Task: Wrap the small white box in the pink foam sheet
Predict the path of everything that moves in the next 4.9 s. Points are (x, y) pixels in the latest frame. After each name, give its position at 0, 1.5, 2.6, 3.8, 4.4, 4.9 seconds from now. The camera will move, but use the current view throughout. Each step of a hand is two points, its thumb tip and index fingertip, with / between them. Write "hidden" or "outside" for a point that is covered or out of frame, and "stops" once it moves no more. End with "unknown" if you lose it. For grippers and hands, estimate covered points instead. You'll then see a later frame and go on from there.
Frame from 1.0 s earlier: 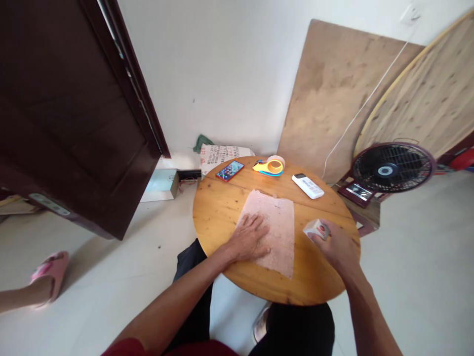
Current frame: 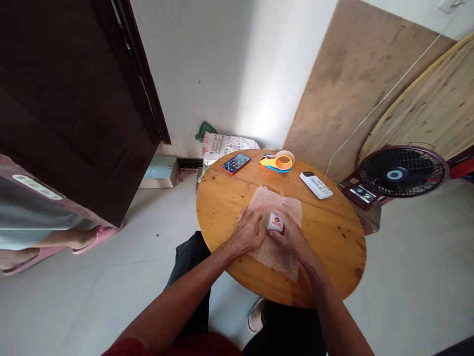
pink foam sheet: (273, 234) (278, 215) (281, 225) (277, 218) (284, 218) (289, 218)
left hand: (259, 234)/(265, 208) (268, 228)/(269, 220) (273, 227)/(273, 220) (251, 219)/(249, 222) (273, 219)/(267, 219) (272, 231)/(281, 235)
right hand: (273, 232)/(272, 213) (293, 230)/(288, 231) (300, 235)/(296, 231) (279, 238)/(270, 227) (280, 238)/(271, 229) (279, 240)/(276, 228)

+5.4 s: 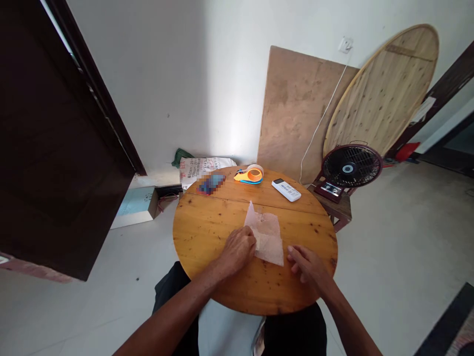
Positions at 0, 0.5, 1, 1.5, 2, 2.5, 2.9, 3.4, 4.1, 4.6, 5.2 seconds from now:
pink foam sheet: (265, 235) (265, 233) (261, 229) (254, 225) (254, 224) (254, 226) (255, 229) (255, 229) (255, 229) (256, 229) (253, 224)
left hand: (252, 244)/(253, 252) (252, 246)/(253, 253) (253, 246)/(254, 252) (251, 246)/(257, 248) (251, 234)/(246, 242) (251, 240)/(247, 243) (249, 241)/(249, 242) (249, 241)/(251, 242) (249, 243)/(255, 232) (250, 243)/(258, 220) (250, 243)/(262, 226)
right hand: (289, 248)/(287, 253) (274, 245)/(277, 256) (264, 235)/(269, 243) (258, 233)/(257, 245) (250, 242)/(253, 241) (256, 250)/(250, 244) (268, 228)/(262, 225) (255, 221)/(252, 217) (262, 221)/(263, 224) (260, 215)/(262, 219) (263, 204)/(261, 202)

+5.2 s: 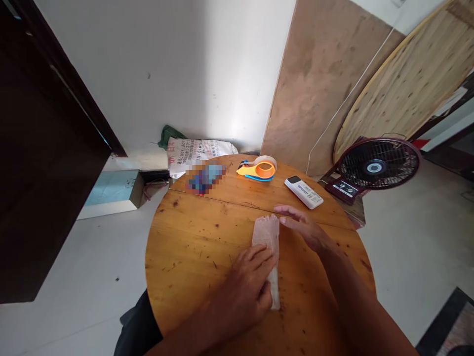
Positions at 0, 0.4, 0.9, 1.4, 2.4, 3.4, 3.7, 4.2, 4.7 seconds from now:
pink foam sheet: (268, 252) (267, 245) (267, 247) (267, 253) (266, 256) (269, 272) (267, 284) (265, 298) (266, 294)
left hand: (263, 284)/(282, 259) (268, 282)/(283, 261) (262, 277)/(277, 257) (263, 281)/(278, 258) (264, 284)/(274, 281) (260, 284)/(259, 257) (262, 282)/(265, 260) (258, 296)/(264, 284) (262, 299)/(267, 280)
right hand: (282, 219)/(276, 212) (287, 234)/(284, 231) (267, 218)/(270, 223) (269, 222)/(269, 216) (264, 236)/(273, 241) (272, 271)/(269, 266) (274, 285)/(266, 281) (274, 316)/(265, 293) (282, 304)/(268, 288)

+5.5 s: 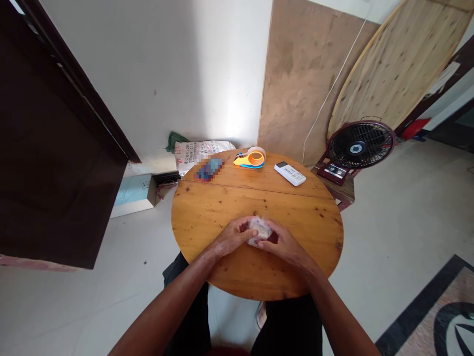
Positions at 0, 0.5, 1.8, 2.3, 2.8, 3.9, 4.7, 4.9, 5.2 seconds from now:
left hand: (260, 233)/(263, 222) (261, 221)/(263, 222) (257, 218)/(261, 224) (256, 217)/(262, 216) (257, 217)/(264, 216) (254, 227)/(253, 212) (255, 226)/(258, 216) stops
right hand: (259, 240)/(257, 224) (263, 229)/(256, 218) (263, 233)/(258, 220) (262, 231)/(261, 220) (262, 229)/(259, 221) (265, 231)/(270, 211) (261, 208)/(259, 201) (264, 212)/(259, 206) (263, 216)/(258, 212)

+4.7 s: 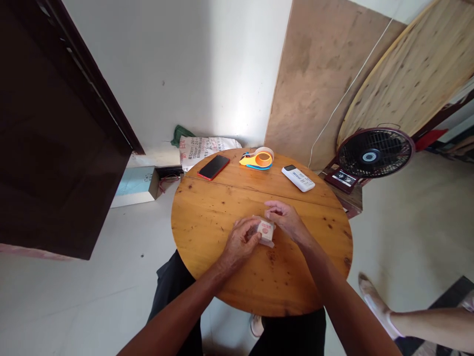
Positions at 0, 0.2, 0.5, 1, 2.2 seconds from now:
pink foam sheet: (266, 232) (264, 232) (264, 233) (264, 233) (263, 223)
right hand: (267, 213)/(264, 206) (269, 219)/(264, 212) (268, 223)/(263, 218) (272, 227)/(264, 221) (267, 244)/(257, 225)

